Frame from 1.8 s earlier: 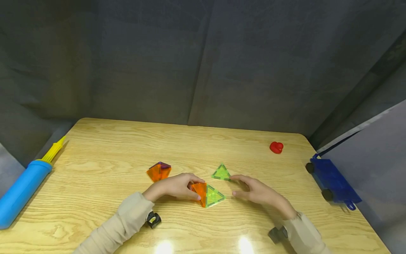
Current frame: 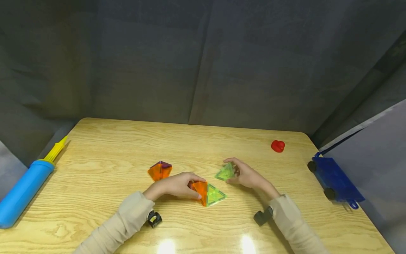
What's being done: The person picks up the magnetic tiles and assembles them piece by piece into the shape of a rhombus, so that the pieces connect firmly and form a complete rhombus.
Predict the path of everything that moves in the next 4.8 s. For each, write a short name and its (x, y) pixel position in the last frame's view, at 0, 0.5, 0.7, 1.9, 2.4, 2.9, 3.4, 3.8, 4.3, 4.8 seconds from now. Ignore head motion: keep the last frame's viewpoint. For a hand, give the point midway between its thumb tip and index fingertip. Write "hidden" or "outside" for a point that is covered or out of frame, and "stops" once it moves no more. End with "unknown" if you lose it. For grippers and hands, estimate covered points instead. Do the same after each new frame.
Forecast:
green triangular magnetic tile: (226, 172) (223, 180) (223, 181) (220, 184) (219, 185) (218, 185) (219, 186) (219, 188) (217, 190) (213, 190)
joined orange and green triangular tiles: (207, 193) (207, 192) (207, 192) (207, 190) (208, 189) (209, 189) (209, 189) (210, 188) (211, 186) (212, 184)
left hand: (210, 187) (210, 186) (210, 186) (212, 181) (216, 181) (218, 182) (218, 182) (217, 181) stops
right hand: (230, 170) (231, 172) (230, 174) (224, 178) (220, 181) (219, 181) (219, 181) (224, 181) (222, 182) (220, 182)

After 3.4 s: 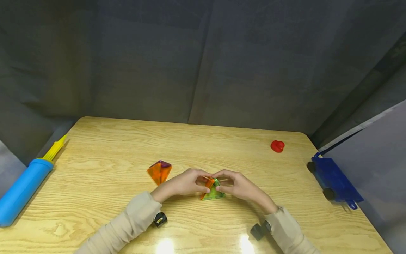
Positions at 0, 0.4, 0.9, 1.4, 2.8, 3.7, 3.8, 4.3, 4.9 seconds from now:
green triangular magnetic tile: (218, 186) (218, 187) (216, 190) (213, 190) (213, 189) (212, 186) (212, 185) (211, 183) (208, 183)
joined orange and green triangular tiles: (209, 189) (210, 188) (211, 186) (212, 183) (213, 183) (212, 180) (212, 179) (209, 178) (206, 177)
orange and purple magnetic tile pyramid: (160, 171) (160, 171) (160, 171) (160, 171) (161, 172) (177, 179) (180, 180) (187, 180) (192, 181)
left hand: (218, 181) (216, 181) (216, 179) (216, 178) (168, 168) (187, 175) (189, 175) (196, 176) (201, 176)

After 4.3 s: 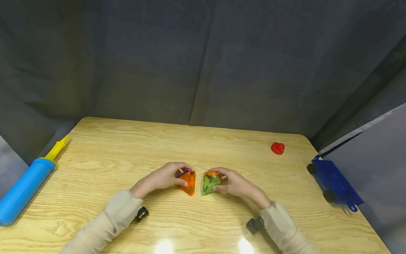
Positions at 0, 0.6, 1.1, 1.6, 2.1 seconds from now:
orange and purple magnetic tile pyramid: (188, 181) (192, 181) (193, 181) (198, 181) (200, 181)
left hand: (197, 177) (202, 177) (203, 176) (208, 175) (210, 173)

